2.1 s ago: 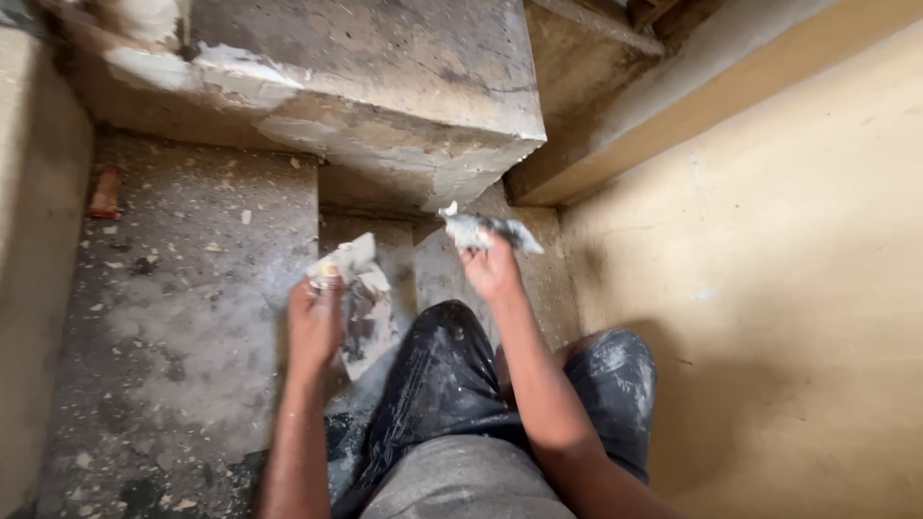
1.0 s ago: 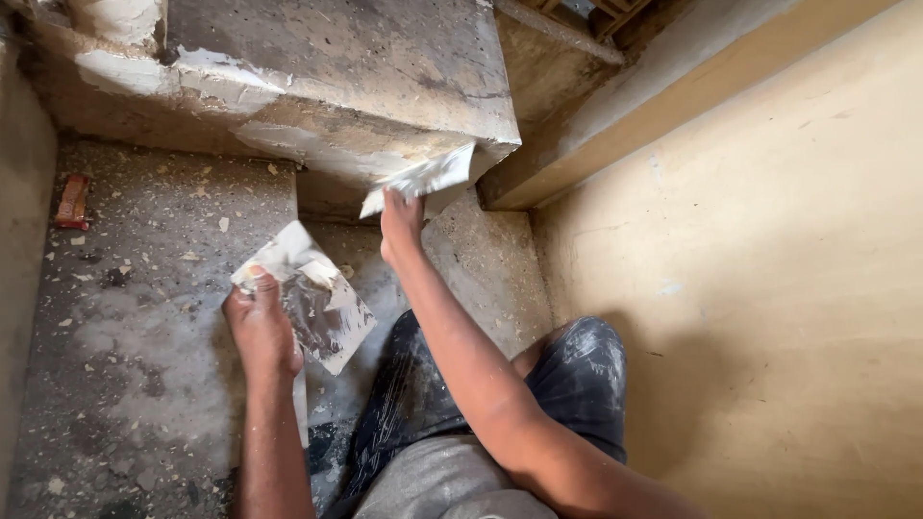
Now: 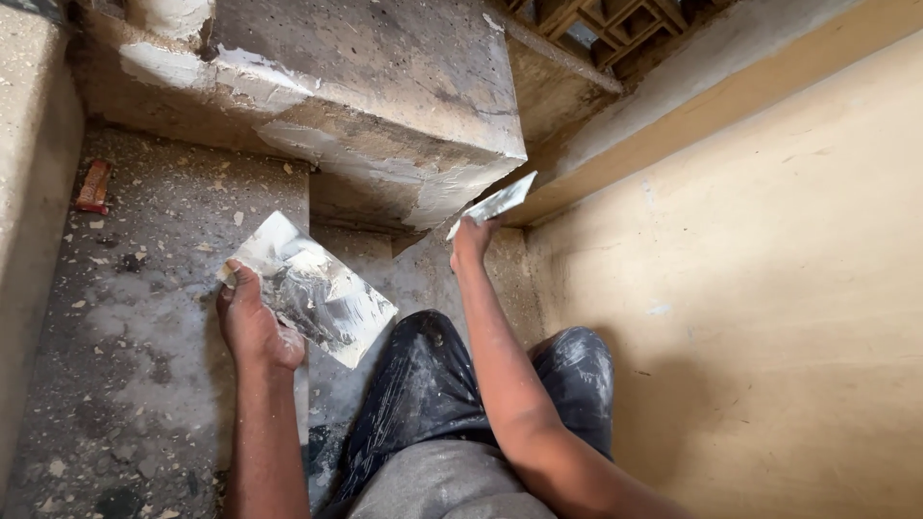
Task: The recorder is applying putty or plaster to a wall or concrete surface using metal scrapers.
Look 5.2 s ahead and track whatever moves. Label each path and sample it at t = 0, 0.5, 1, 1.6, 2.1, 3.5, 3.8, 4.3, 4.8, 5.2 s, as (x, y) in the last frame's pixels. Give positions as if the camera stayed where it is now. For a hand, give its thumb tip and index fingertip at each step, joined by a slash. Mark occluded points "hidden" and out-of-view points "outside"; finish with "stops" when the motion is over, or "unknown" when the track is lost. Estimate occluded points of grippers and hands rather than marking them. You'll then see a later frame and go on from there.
large rectangular metal scraper: (310, 290) (309, 285) (321, 288) (325, 284) (345, 311) (338, 313) (333, 315) (341, 309) (336, 310) (331, 315)
smaller metal putty scraper: (493, 203) (401, 182) (470, 202) (427, 218) (428, 259) (454, 237) (452, 248) (453, 240) (417, 202) (463, 222)
left hand: (231, 256)/(257, 248) (231, 257)/(253, 249) (238, 257)/(272, 237) (244, 254)/(280, 237) (287, 257)/(315, 251) (296, 260)/(324, 248) (290, 262)/(319, 249) (299, 257)/(330, 246) (296, 260)/(323, 247) (287, 266)/(315, 252)
right hand: (463, 223)/(501, 208) (378, 206)/(422, 196) (475, 224)/(505, 194) (437, 232)/(439, 207) (421, 270)/(432, 248) (455, 257)/(462, 230) (460, 271)/(450, 240) (440, 235)/(443, 232) (397, 214)/(423, 218) (449, 219)/(455, 216)

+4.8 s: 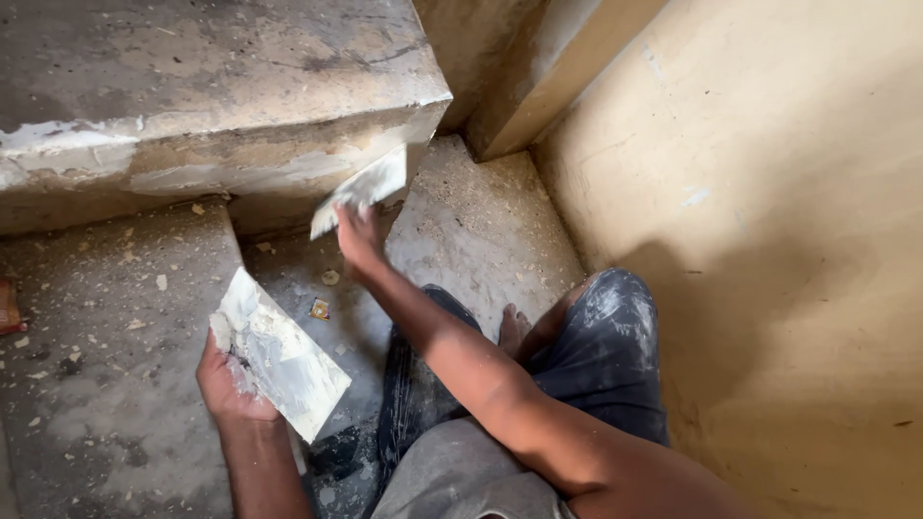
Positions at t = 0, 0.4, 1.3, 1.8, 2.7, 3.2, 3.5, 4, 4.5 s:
large rectangular metal scraper: (280, 353) (275, 361) (273, 375) (278, 337) (262, 355) (199, 385) (200, 383) (289, 374) (232, 384)
smaller metal putty scraper: (361, 190) (408, 197) (343, 321) (389, 285) (393, 251) (266, 223) (268, 218) (351, 366) (317, 253)
left hand: (213, 322)/(240, 297) (205, 332)/(233, 304) (203, 351)/(232, 323) (228, 350)/(249, 325) (193, 361)/(220, 340) (103, 430)/(135, 399) (103, 424)/(135, 392) (203, 358)/(243, 329) (125, 392)/(159, 345)
right hand: (343, 211)/(376, 204) (390, 201)/(401, 193) (355, 318)/(328, 319) (395, 290)/(386, 272) (386, 253)/(381, 244) (275, 213)/(252, 216) (289, 212)/(264, 213) (332, 358)/(310, 353) (329, 275)/(319, 253)

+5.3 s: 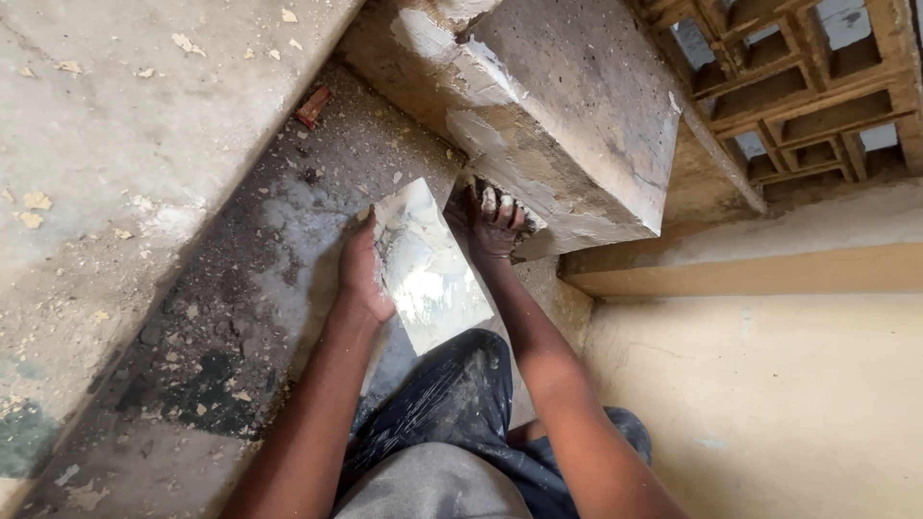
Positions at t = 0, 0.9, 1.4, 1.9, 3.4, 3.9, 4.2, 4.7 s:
large rectangular metal scraper: (427, 265) (418, 272) (422, 273) (423, 276) (412, 277) (413, 265) (402, 250) (469, 289)
smaller metal putty scraper: (500, 208) (486, 240) (488, 225) (485, 227) (499, 204) (559, 281) (551, 299) (527, 286)
left hand: (374, 212)/(408, 203) (365, 216)/(403, 201) (369, 219)/(405, 206) (375, 221)/(412, 211) (373, 213)/(411, 210) (361, 206)/(403, 199) (380, 218)/(391, 195) (472, 285)/(471, 268)
right hand: (476, 209)/(471, 184) (459, 237)/(442, 219) (469, 223)/(455, 197) (480, 248)/(467, 215) (476, 232)/(476, 223) (530, 295)/(552, 276) (560, 306)/(554, 294) (529, 285)/(524, 277)

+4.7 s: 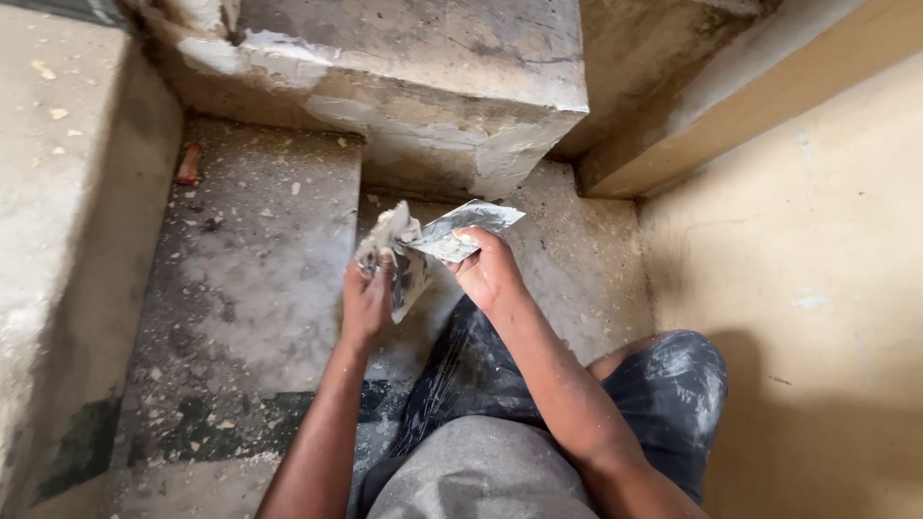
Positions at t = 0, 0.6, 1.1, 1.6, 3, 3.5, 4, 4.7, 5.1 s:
large rectangular metal scraper: (395, 259) (348, 253) (345, 257) (344, 258) (335, 260) (336, 260) (334, 262) (340, 260) (345, 257)
smaller metal putty scraper: (466, 231) (530, 247) (531, 226) (522, 234) (547, 211) (527, 210) (509, 242) (521, 248) (519, 228)
left hand: (389, 255)/(394, 239) (311, 244)/(317, 237) (298, 241)/(306, 224) (296, 246)/(314, 228) (285, 252)/(302, 228) (284, 247)/(301, 227) (282, 248)/(306, 230) (295, 249)/(309, 226) (303, 243)/(316, 223)
right hand: (465, 229)/(461, 223) (521, 243)/(519, 236) (531, 220)/(525, 219) (520, 230)/(513, 232) (542, 204)/(529, 203) (530, 208)/(520, 208) (506, 254)/(512, 231) (511, 260)/(518, 246) (523, 249)/(526, 229)

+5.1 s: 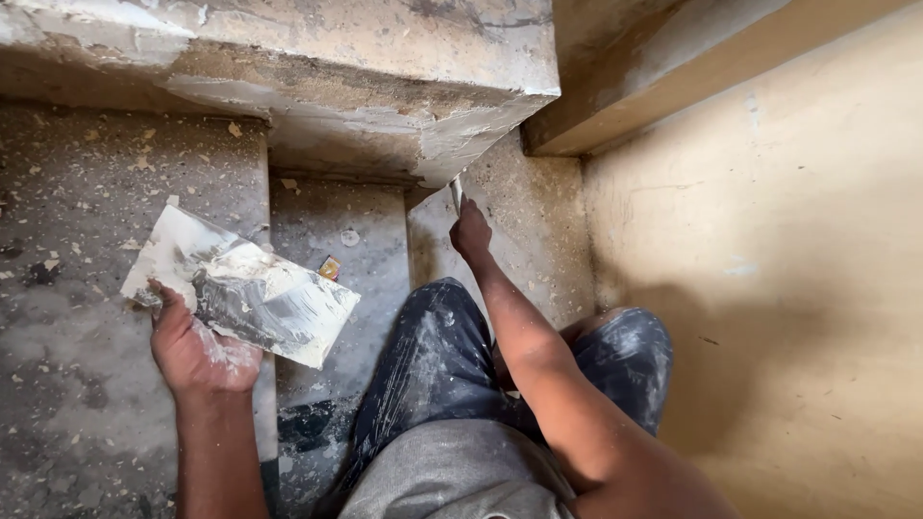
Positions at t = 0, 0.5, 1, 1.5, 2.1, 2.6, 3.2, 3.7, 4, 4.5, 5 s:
large rectangular metal scraper: (241, 285) (253, 281) (244, 286) (265, 309) (261, 298) (260, 306) (223, 312) (228, 304) (225, 310) (219, 301) (208, 293)
smaller metal putty scraper: (457, 195) (461, 215) (450, 184) (396, 243) (376, 263) (461, 216) (453, 213) (432, 208) (428, 195) (462, 211) (346, 187)
left hand: (175, 280)/(192, 245) (187, 280)/(193, 245) (172, 281)/(193, 242) (188, 288)/(221, 247) (241, 307)/(246, 287) (242, 301)/(254, 288) (147, 312)/(163, 279) (155, 304)/(182, 271) (149, 306)/(163, 272) (141, 303)/(162, 268) (137, 301)/(158, 258)
right hand: (463, 218)/(464, 194) (450, 228)/(453, 213) (417, 185)/(441, 174) (369, 260)/(374, 250) (377, 266)/(373, 254) (455, 220)/(449, 211) (448, 207)/(439, 203) (420, 197)/(409, 188) (421, 181)/(410, 176) (441, 207)/(463, 201) (316, 214)/(339, 187)

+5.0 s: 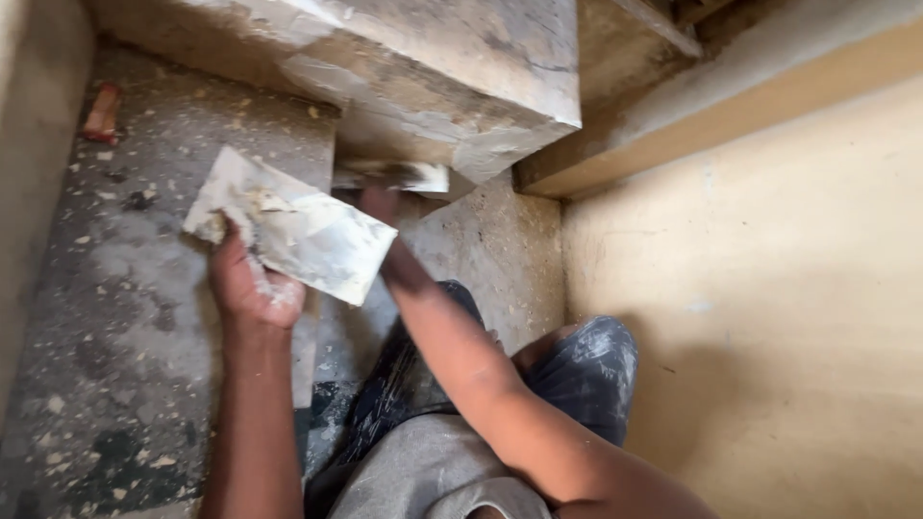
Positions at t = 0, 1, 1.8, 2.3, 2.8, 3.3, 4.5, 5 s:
large rectangular metal scraper: (293, 226) (339, 243) (383, 243) (284, 236) (283, 240) (274, 236) (271, 234) (343, 271)
smaller metal putty scraper: (391, 176) (437, 229) (455, 236) (460, 229) (457, 206) (442, 211) (413, 185) (461, 249)
left hand: (241, 218)/(256, 189) (295, 213)/(312, 198) (390, 264)/(392, 226) (256, 226)/(258, 215) (237, 228)/(234, 220) (226, 227)/(228, 222) (217, 228)/(216, 212) (282, 236)/(296, 231)
right hand: (360, 194)/(383, 176) (424, 255)/(426, 230) (449, 245)/(437, 231) (452, 225)/(445, 216) (452, 198)/(446, 196) (437, 201)/(429, 195) (380, 193)/(405, 183) (422, 278)/(417, 255)

